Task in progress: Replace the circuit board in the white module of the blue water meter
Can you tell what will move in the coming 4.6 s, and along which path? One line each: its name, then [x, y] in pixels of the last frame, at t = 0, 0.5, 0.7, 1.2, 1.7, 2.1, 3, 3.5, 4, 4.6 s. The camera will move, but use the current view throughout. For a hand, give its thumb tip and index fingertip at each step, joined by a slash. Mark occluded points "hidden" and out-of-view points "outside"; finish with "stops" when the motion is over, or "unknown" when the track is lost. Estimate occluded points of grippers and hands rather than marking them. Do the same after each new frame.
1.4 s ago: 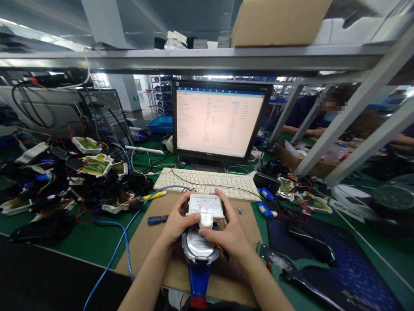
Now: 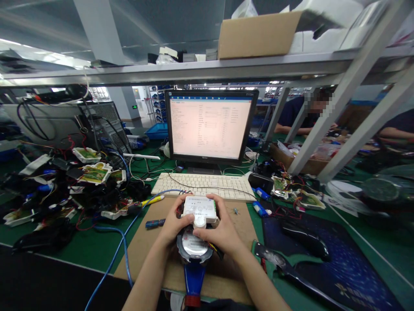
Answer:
right hand: [197, 231]/[208, 198] [196, 232]/[207, 197] [196, 232]/[207, 197] [210, 205]/[208, 198] [215, 201]/[209, 199] [220, 200]/[210, 197] [218, 198]/[209, 199] [226, 194]/[216, 197] [215, 198]/[217, 211] [218, 199]/[217, 209]

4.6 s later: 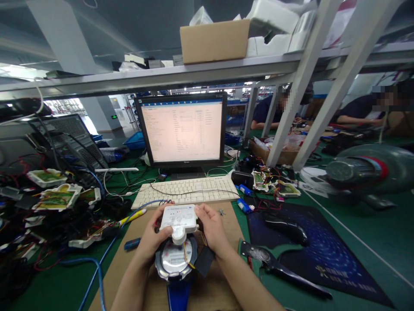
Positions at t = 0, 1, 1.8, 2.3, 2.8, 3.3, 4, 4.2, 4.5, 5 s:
right hand: [195, 205]/[197, 215] [197, 214]/[201, 222] [197, 202]/[201, 214] [197, 205]/[198, 215] [197, 212]/[195, 200] [197, 216]/[191, 204] [195, 218]/[191, 204] [196, 218]/[191, 204] [188, 236]/[195, 194] [175, 246]/[184, 197]

